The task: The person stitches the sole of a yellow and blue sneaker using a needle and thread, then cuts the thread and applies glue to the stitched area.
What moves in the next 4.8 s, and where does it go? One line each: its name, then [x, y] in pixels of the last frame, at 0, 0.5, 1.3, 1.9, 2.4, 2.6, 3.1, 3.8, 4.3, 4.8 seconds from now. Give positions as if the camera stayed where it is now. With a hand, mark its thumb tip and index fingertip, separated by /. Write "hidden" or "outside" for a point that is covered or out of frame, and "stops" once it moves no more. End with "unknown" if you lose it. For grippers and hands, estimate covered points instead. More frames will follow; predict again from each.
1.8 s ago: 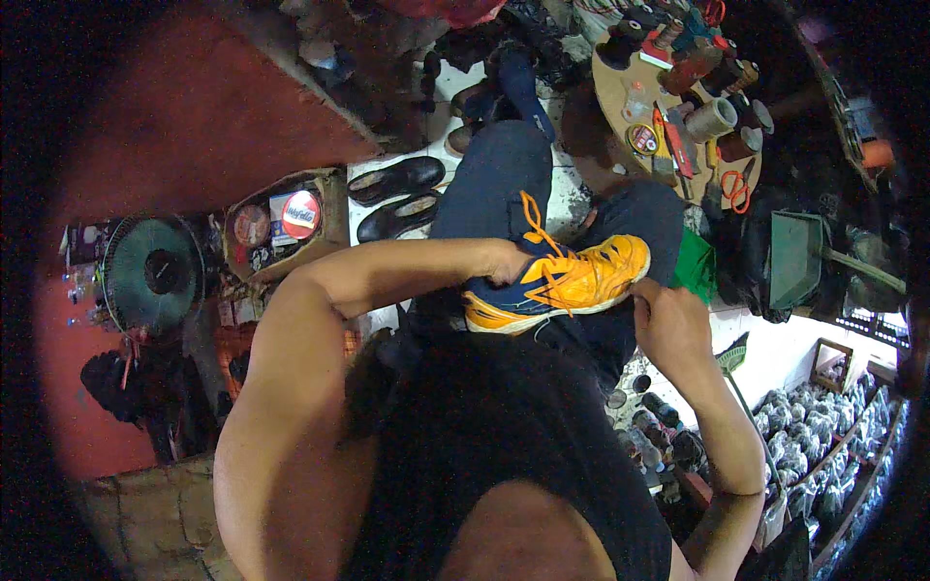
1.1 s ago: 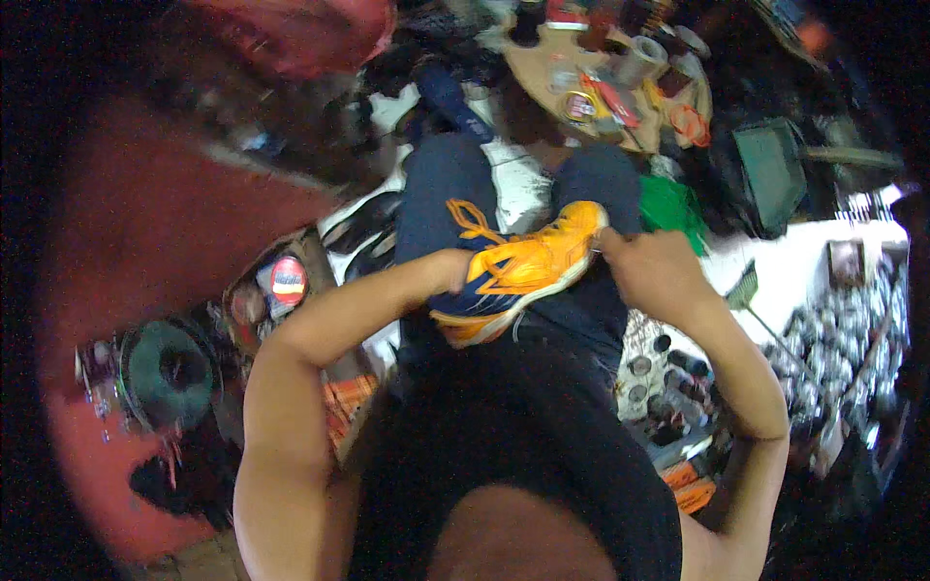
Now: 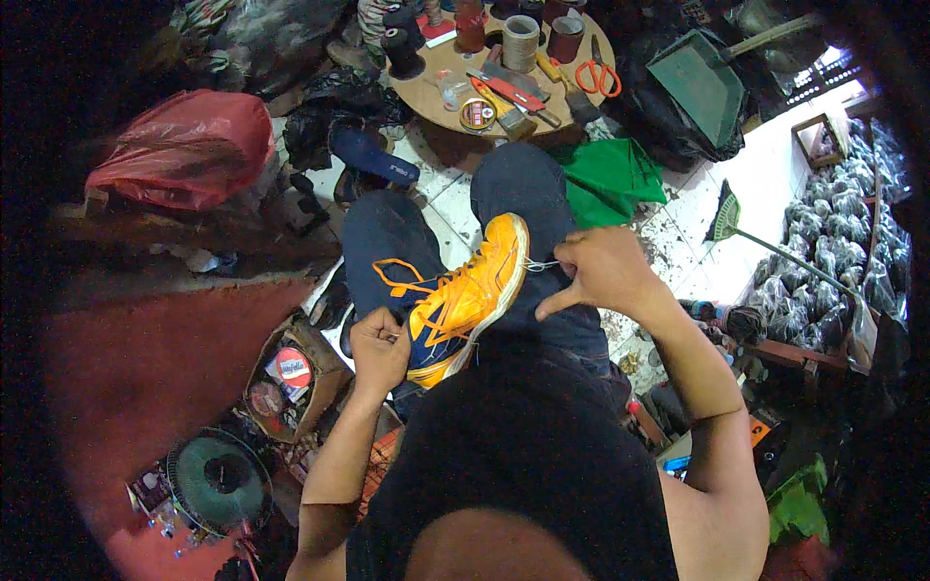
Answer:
yellow and blue sneaker: [468, 301] [466, 301] [464, 304] [467, 304] [472, 303] [471, 304] [472, 304] [495, 299] [483, 298] [481, 298]
yellow-handled stitching awl: [561, 263] [654, 241] hidden hidden [631, 252] [582, 290] [565, 309] [570, 284] [577, 278] [551, 270]
white stitching thread: [539, 264] [547, 255] [541, 253] [357, 354] [552, 246] [556, 253] [558, 250] [562, 251] [565, 252] hidden
left hand: [408, 321]/[393, 340] [312, 305]/[321, 312] [381, 341]/[355, 362] [295, 389]/[294, 399] [409, 332]/[406, 317] [395, 328]/[390, 324] [414, 341]/[427, 332] [495, 314]/[506, 320] [488, 316]/[504, 313] [482, 316]/[503, 319]
right hand: [545, 317]/[578, 271] [704, 207]/[661, 180] [501, 278]/[534, 287] [505, 271]/[534, 283] [629, 252]/[622, 234] [583, 290]/[575, 263] [552, 306]/[531, 277] [576, 286]/[561, 278] [565, 287]/[545, 276] [548, 272]/[547, 267]

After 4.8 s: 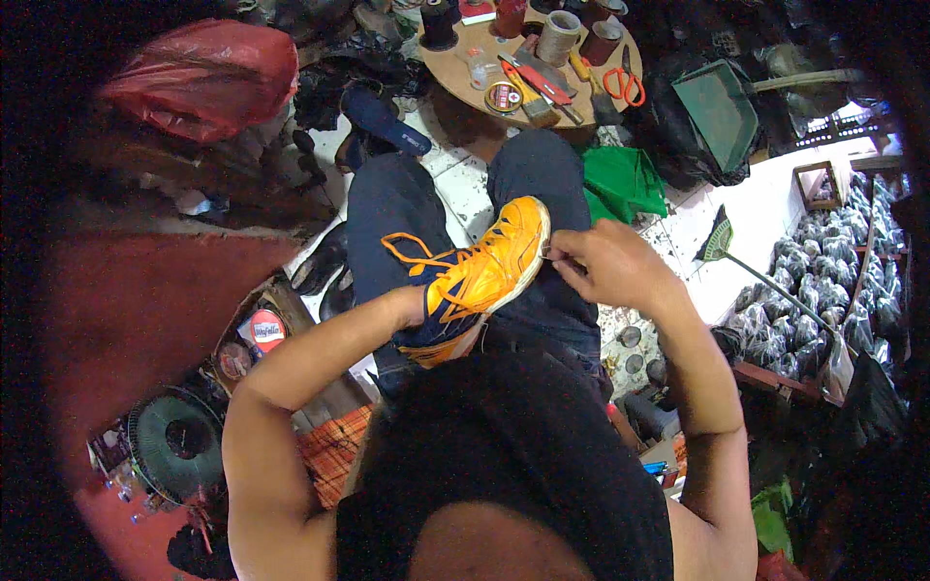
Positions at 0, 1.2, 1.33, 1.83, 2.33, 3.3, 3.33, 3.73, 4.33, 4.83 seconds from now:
yellow-handled stitching awl: [567, 260] [582, 241] [572, 249] [583, 268] [623, 248] [591, 260] [592, 270] [619, 238] [611, 264] [603, 287]
white stitching thread: hidden [556, 246] [553, 253] [554, 243] [556, 239] [568, 244] [569, 240] [578, 235] [558, 252] [573, 241]
left hand: [479, 298]/[498, 305] [415, 293]/[414, 308] [402, 291]/[403, 304] [398, 308]/[385, 320] [406, 299]/[395, 315] [422, 277]/[420, 283] [418, 278]/[418, 283] [415, 280]/[403, 291] [356, 274]/[356, 294] [314, 297]/[316, 296]
right hand: [563, 261]/[562, 256] [569, 295]/[603, 261] [562, 306]/[589, 254] [574, 262]/[557, 277] [575, 252]/[586, 243] [583, 293]/[590, 280] [578, 300]/[593, 276] [593, 292]/[606, 226] [532, 260]/[561, 263] [632, 226]/[616, 226]

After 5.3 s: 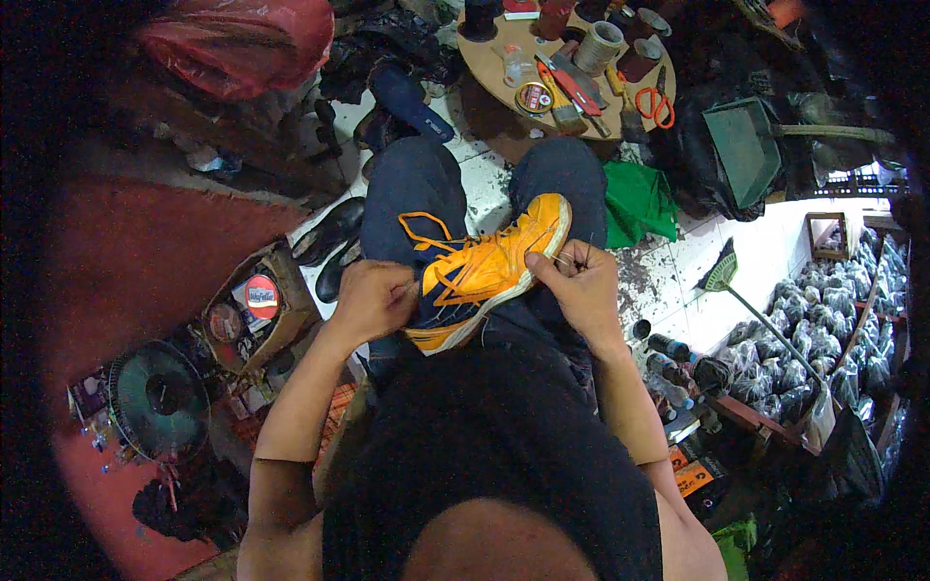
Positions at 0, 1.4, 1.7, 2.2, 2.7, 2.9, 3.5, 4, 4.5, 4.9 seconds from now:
yellow and blue sneaker: [487, 273] [490, 275] [502, 275] [513, 279] [503, 274] [494, 273] stops
yellow-handled stitching awl: hidden [584, 306] [597, 304] [582, 292] [579, 283] [578, 280] [590, 295] [598, 306] [582, 282] [604, 310]
white stitching thread: [559, 261] [581, 255] [586, 265] [590, 270] [588, 267] [587, 267] [585, 267] [582, 267] [561, 274] [570, 266]
left hand: [415, 289]/[391, 296] [411, 308]/[455, 297] [486, 310]/[506, 302] [506, 310]/[516, 311] [501, 308]/[521, 292] [486, 300]/[500, 299] [462, 286]/[466, 289] [467, 284]/[471, 262] [453, 278]/[456, 270] [340, 234]/[353, 250]
right hand: [532, 256]/[563, 281] [571, 306]/[558, 272] [591, 301]/[569, 275] [594, 296]/[575, 283] [574, 298]/[570, 292] [571, 280]/[569, 273] [578, 271]/[579, 263] [574, 333]/[615, 340] [562, 336]/[588, 296] [623, 266]/[619, 238]

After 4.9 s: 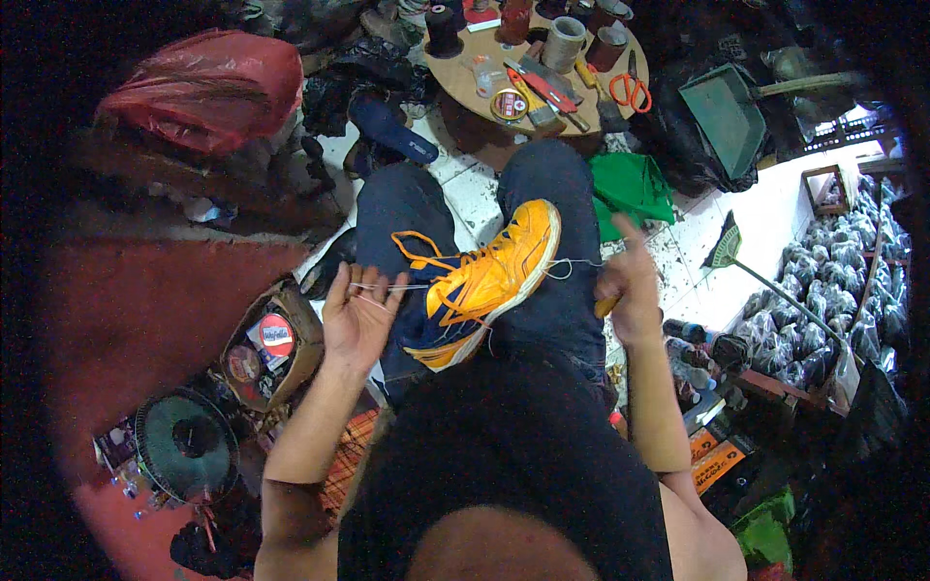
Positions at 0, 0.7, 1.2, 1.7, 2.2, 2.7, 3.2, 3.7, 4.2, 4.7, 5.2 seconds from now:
yellow and blue sneaker: [487, 283] [481, 282] [482, 283] [483, 286] [485, 285] [499, 285] [488, 282] [478, 278] [470, 277] [462, 281] [456, 279]
yellow-handled stitching awl: [606, 304] [585, 313] [569, 320] [567, 313] [571, 312] [580, 300] [588, 288] [544, 270] [565, 270] [584, 269] [558, 244]
white stitching thread: [564, 266] [571, 264] [371, 305] [574, 266] [573, 267] [582, 273] hidden hidden hidden [545, 248] [520, 241]
left hand: [339, 266]/[354, 280] [397, 306]/[370, 329] [312, 323]/[309, 329] [362, 331]/[359, 313] [429, 315]/[445, 303] [498, 305]/[510, 295] [491, 320]/[502, 309] [484, 300]/[497, 282] [472, 290]/[483, 287] [419, 302]/[419, 308] [404, 325]/[386, 347]
right hand: [618, 258]/[610, 230] [521, 275]/[548, 299] [544, 280]/[548, 285] [560, 311]/[546, 278] [566, 309]/[546, 276] [574, 301]/[568, 297] [573, 300]/[557, 289] [545, 275]/[539, 265] [550, 259]/[545, 244] [563, 306]/[603, 296] [551, 297]/[540, 276]

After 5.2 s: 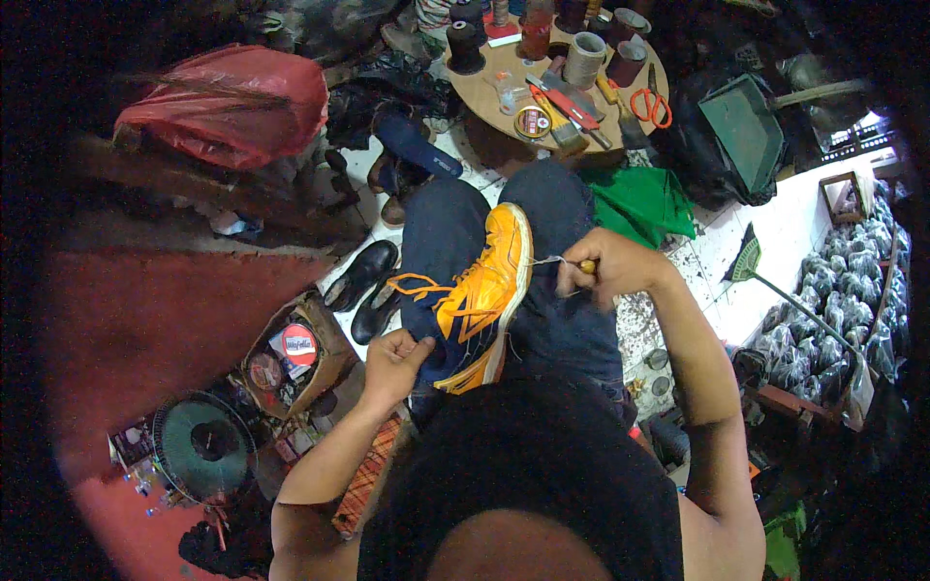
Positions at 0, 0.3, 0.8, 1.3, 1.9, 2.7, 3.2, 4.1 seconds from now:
yellow-handled stitching awl: [583, 266] [584, 270] [580, 270] [614, 254] [571, 268] [614, 241] [636, 226] [566, 258]
white stitching thread: [545, 261] [552, 263] [549, 263] [567, 231] [538, 223] [557, 193] [551, 221] [543, 230]
left hand: [429, 342]/[411, 362] [381, 322]/[382, 334] [423, 316]/[416, 333] [452, 332]/[451, 318] [488, 330]/[490, 339] [382, 405]/[378, 420] [292, 336]/[291, 341] [448, 365]/[450, 366]
right hand: [575, 319]/[564, 296] [562, 325]/[576, 291] [557, 330]/[579, 282] [668, 197]/[627, 189] [559, 217]/[545, 220] [493, 260]/[532, 256] [622, 196]/[612, 186] [553, 257]/[528, 241]

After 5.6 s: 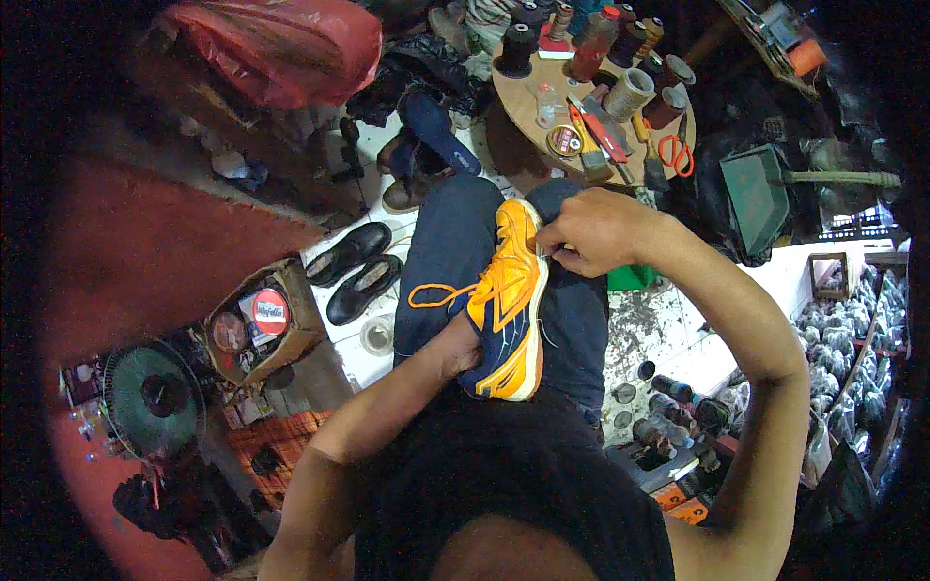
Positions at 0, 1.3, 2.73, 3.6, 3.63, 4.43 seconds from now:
yellow-handled stitching awl: [555, 247] [648, 231] hidden [581, 291] [581, 290] [586, 284]
white stitching thread: hidden [592, 224] [553, 261] [573, 250] stops
left hand: [505, 286]/[525, 293] [416, 376]/[404, 389] [335, 366]/[334, 373] [479, 353]/[487, 328] [484, 345]/[491, 323] [509, 322]/[521, 315]
right hand: [566, 256]/[550, 249] [741, 205]/[692, 170] [528, 271]/[554, 271] [571, 292]/[551, 267] [571, 291]/[551, 267] [577, 282]/[556, 263]

